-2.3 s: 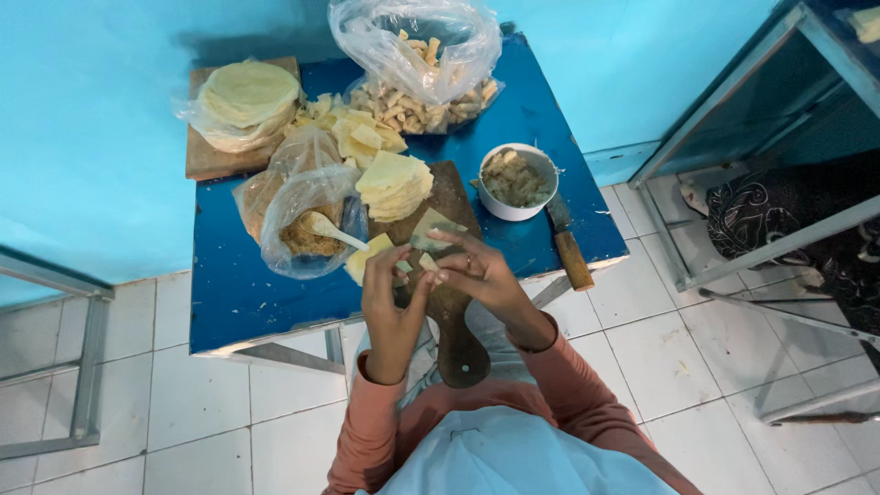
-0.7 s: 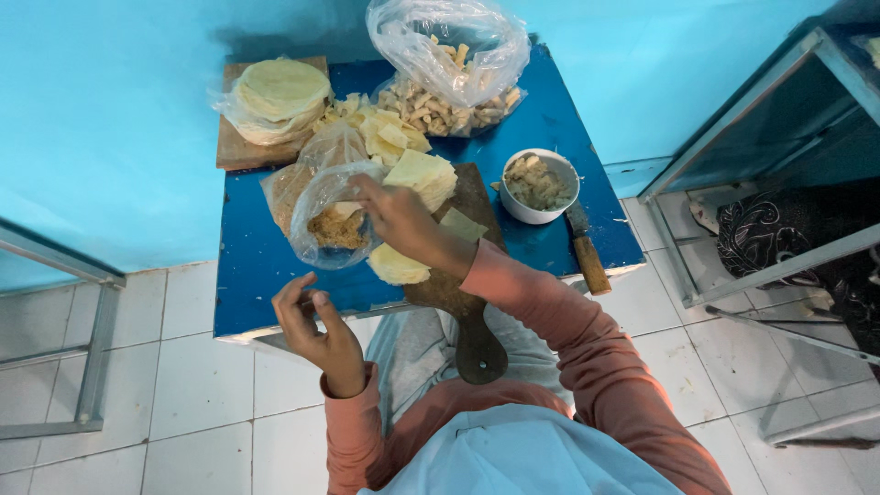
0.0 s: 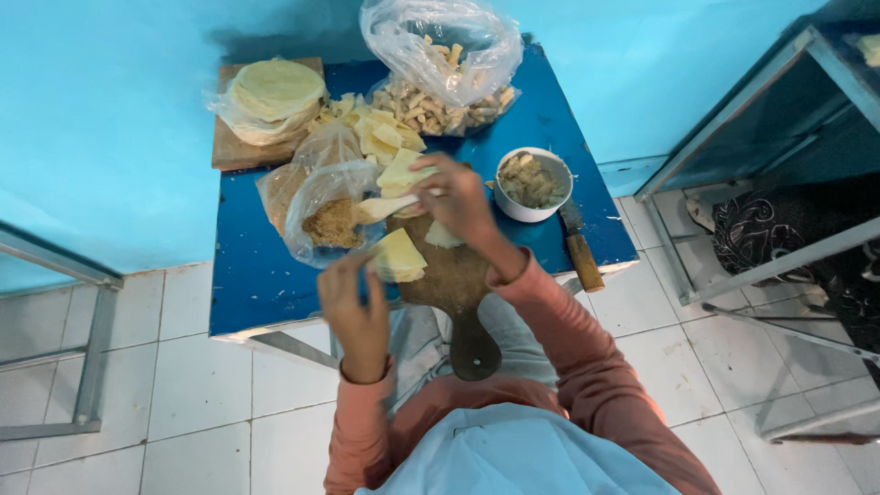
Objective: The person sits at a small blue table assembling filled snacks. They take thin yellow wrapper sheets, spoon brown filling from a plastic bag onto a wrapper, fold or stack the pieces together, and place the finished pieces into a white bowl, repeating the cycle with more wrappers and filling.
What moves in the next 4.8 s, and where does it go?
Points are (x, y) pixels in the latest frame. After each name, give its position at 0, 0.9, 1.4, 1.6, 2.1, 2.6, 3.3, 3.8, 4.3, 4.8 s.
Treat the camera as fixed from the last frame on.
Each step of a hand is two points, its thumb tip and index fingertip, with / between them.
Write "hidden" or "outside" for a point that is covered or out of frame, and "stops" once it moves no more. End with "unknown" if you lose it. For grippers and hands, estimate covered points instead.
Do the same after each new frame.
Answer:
white plastic spoon: (388, 206) (471, 229) (473, 213) (433, 195) (352, 216) stops
yellow wrapper for a filled roll: (441, 234) (450, 229) (454, 229) (451, 231) (453, 229) (448, 222) (446, 221) stops
left hand: (370, 269)/(370, 257) (428, 235)/(423, 218) (434, 232)/(430, 215) (435, 239)/(435, 225) (437, 243)/(444, 233) (440, 246)/(447, 235) (446, 254)/(443, 238) (437, 230)/(438, 223) (439, 237)/(439, 229) (434, 223)/(434, 221)
right hand: (418, 193)/(414, 168) (494, 236)/(497, 219) (502, 228)/(512, 201) (459, 195)/(468, 153) (470, 235)/(476, 197) (459, 235)/(455, 200) (454, 240)/(444, 199) (456, 230)/(444, 194) (450, 237)/(442, 198) (451, 223)/(439, 185)

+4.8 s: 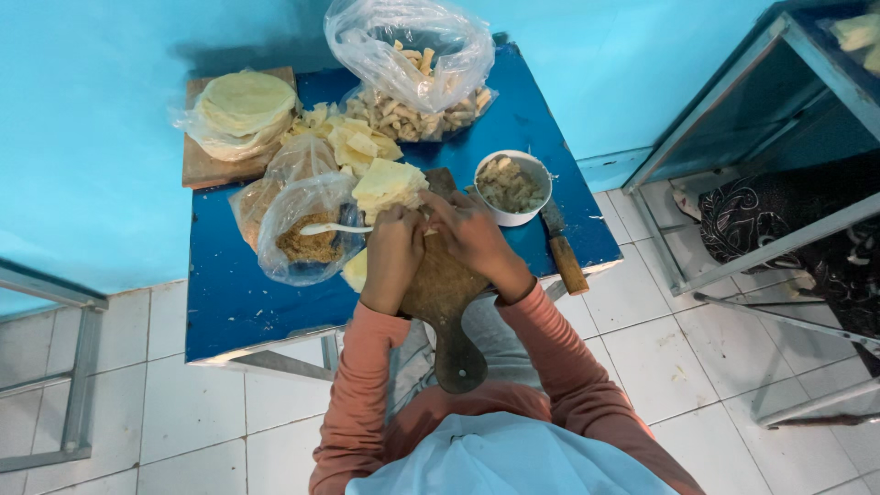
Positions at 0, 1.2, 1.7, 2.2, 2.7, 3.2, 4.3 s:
small stack of yellow wrappers: (356, 269) (356, 269) (356, 269) (356, 273) (372, 266) (387, 280) (389, 286)
left hand: (419, 228)/(419, 226) (422, 240)/(401, 210) (362, 253)/(341, 231) (345, 277)/(345, 269) (364, 272)/(367, 266) (393, 287)/(387, 265) (387, 295)/(381, 280)
right hand: (437, 227)/(421, 190) (429, 239)/(422, 189) (463, 116)/(473, 46) (376, 296)/(347, 256) (393, 261)/(384, 220) (410, 290)/(414, 247) (467, 218)/(469, 199)

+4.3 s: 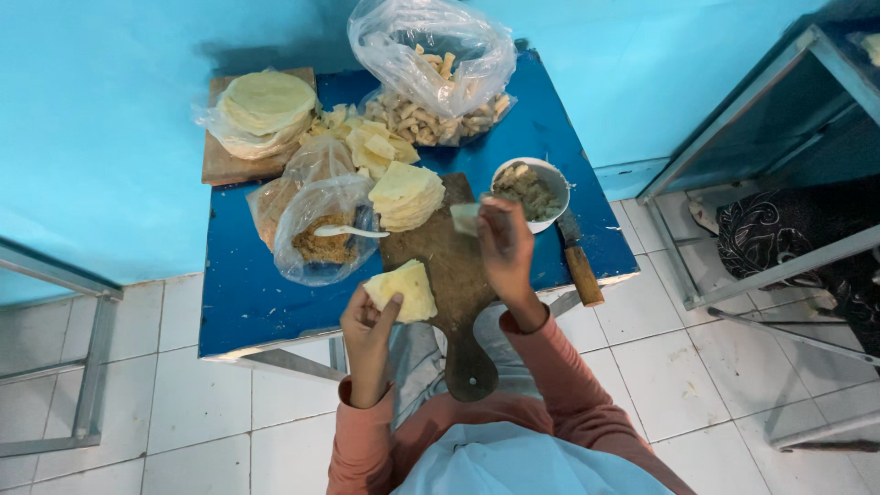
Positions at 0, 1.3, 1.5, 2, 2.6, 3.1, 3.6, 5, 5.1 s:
small stack of yellow wrappers: (401, 292) (396, 294) (385, 293) (388, 292) (405, 296) (399, 298) (382, 298) stops
thin yellow wrapper sheet: (466, 217) (435, 239) stops
thin yellow wrapper sheet: hidden (463, 237) (450, 233) (440, 247) (439, 247) (439, 247) hidden hidden hidden
thin yellow wrapper sheet: hidden hidden hidden hidden hidden (459, 242) (441, 251) stops
thin yellow wrapper sheet: hidden hidden hidden hidden hidden hidden hidden (479, 231) (455, 240)
left hand: (397, 298)/(392, 283) (392, 299)/(386, 281) (385, 298)/(375, 277) (389, 297)/(381, 278) (411, 301)/(406, 280) (402, 299)/(391, 283) (387, 300)/(378, 283) stops
right hand: (480, 224)/(483, 205) (483, 226)/(495, 195) (461, 246)/(460, 229) (448, 266)/(444, 237) (428, 296)/(434, 260) (477, 237)/(483, 204) (455, 267)/(451, 256) (485, 237)/(501, 206) (469, 247)/(472, 231)

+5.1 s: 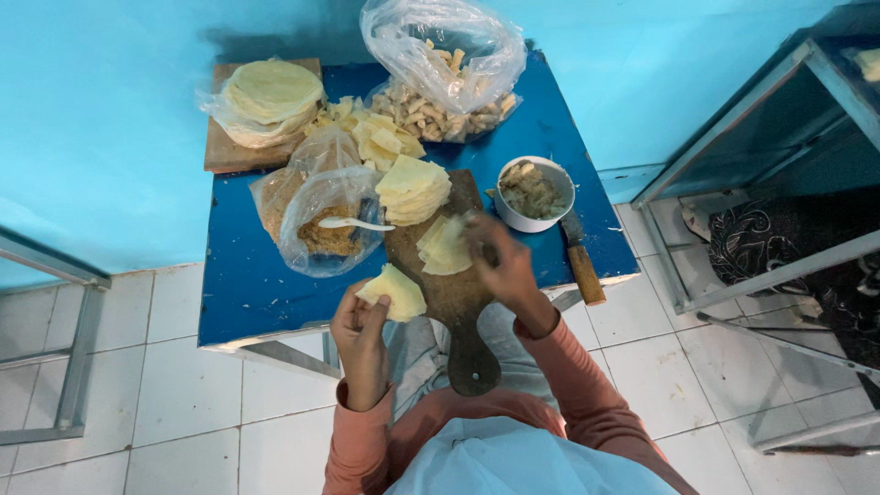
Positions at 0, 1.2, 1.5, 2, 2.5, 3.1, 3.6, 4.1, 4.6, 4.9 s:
small stack of yellow wrappers: (393, 293) (416, 295) (418, 298) (419, 302) (394, 298) (404, 297) (422, 304) (416, 306) (392, 302) (393, 301)
thin yellow wrapper sheet: (455, 237) (449, 253) (449, 253) (449, 253) (449, 253) hidden hidden hidden hidden hidden
thin yellow wrapper sheet: hidden hidden (420, 280) (426, 284) (459, 248) (448, 273) (450, 263) hidden hidden hidden
thin yellow wrapper sheet: hidden hidden hidden hidden hidden hidden (428, 292) (449, 287) (447, 279) (450, 274)
left hand: (385, 298)/(379, 278) (414, 306)/(409, 283) (418, 306)/(413, 287) (415, 302)/(413, 288) (382, 302)/(381, 288) (390, 303)/(389, 285) (416, 305)/(412, 290) (417, 304)/(407, 290) (387, 305)/(377, 288) (387, 306)/(379, 289)
right hand: (468, 245)/(473, 229) (433, 309)/(442, 283) (439, 305)/(448, 272) (445, 300)/(451, 262) (475, 253)/(475, 239) (464, 296)/(458, 278) (445, 298)/(453, 271) (464, 289)/(466, 259) (462, 291)/(467, 280) (460, 300)/(462, 275)

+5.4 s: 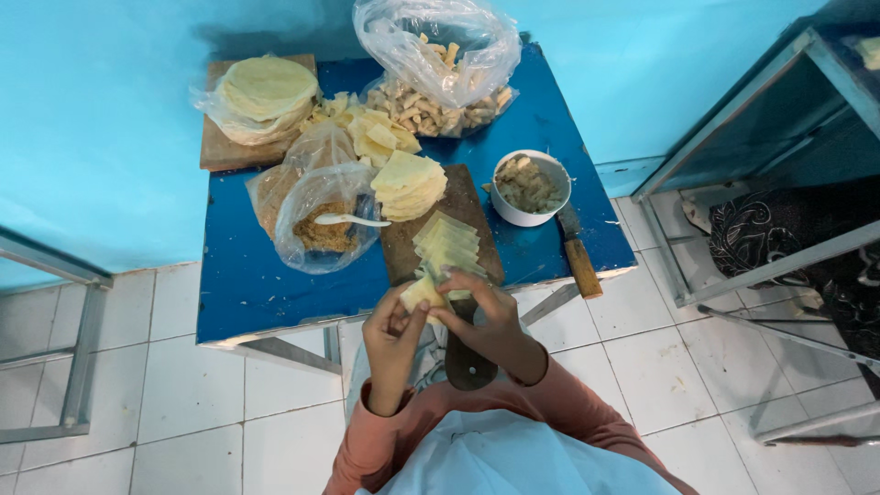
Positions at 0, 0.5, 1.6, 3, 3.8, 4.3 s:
small stack of yellow wrappers: (421, 296) (411, 300) (410, 215) hidden hidden hidden
left hand: (425, 305)/(419, 283) (406, 303)/(399, 285) (400, 213)/(391, 198) (469, 327)/(464, 304) stops
right hand: (436, 313)/(450, 278) (496, 268)/(495, 232) (498, 292)/(487, 269) (525, 236)/(527, 221) (535, 225)/(527, 209) (534, 232)/(532, 205)

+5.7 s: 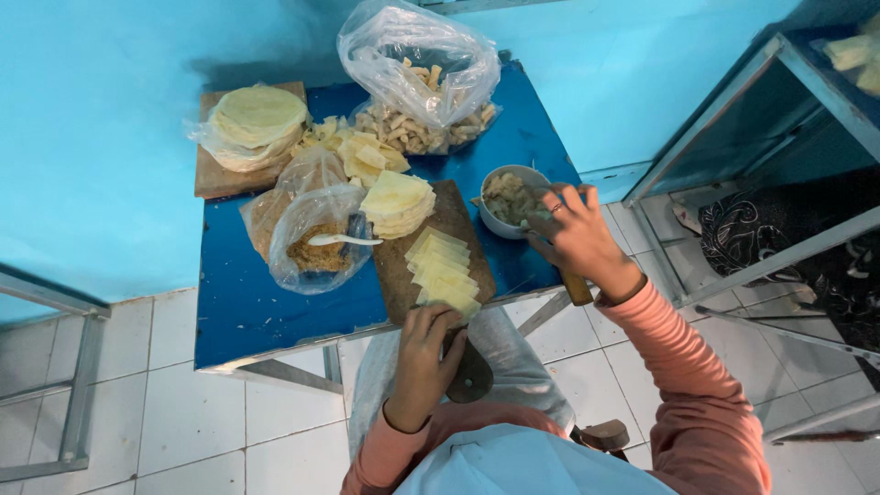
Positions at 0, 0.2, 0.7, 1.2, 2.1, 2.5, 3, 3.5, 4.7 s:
left hand: (460, 335)/(457, 316) (459, 333)/(456, 317) (448, 330)/(445, 305) (450, 329)/(445, 305) (449, 328)/(445, 306) (450, 322)/(447, 303) (454, 317)/(450, 293) stops
right hand: (533, 239)/(531, 221) (515, 256)/(516, 239) (462, 306)/(441, 285) (463, 304)/(454, 275) (454, 290)/(440, 262) (451, 282)/(439, 252) (449, 269)/(440, 240) (440, 256)/(432, 226) (458, 246)/(435, 222)

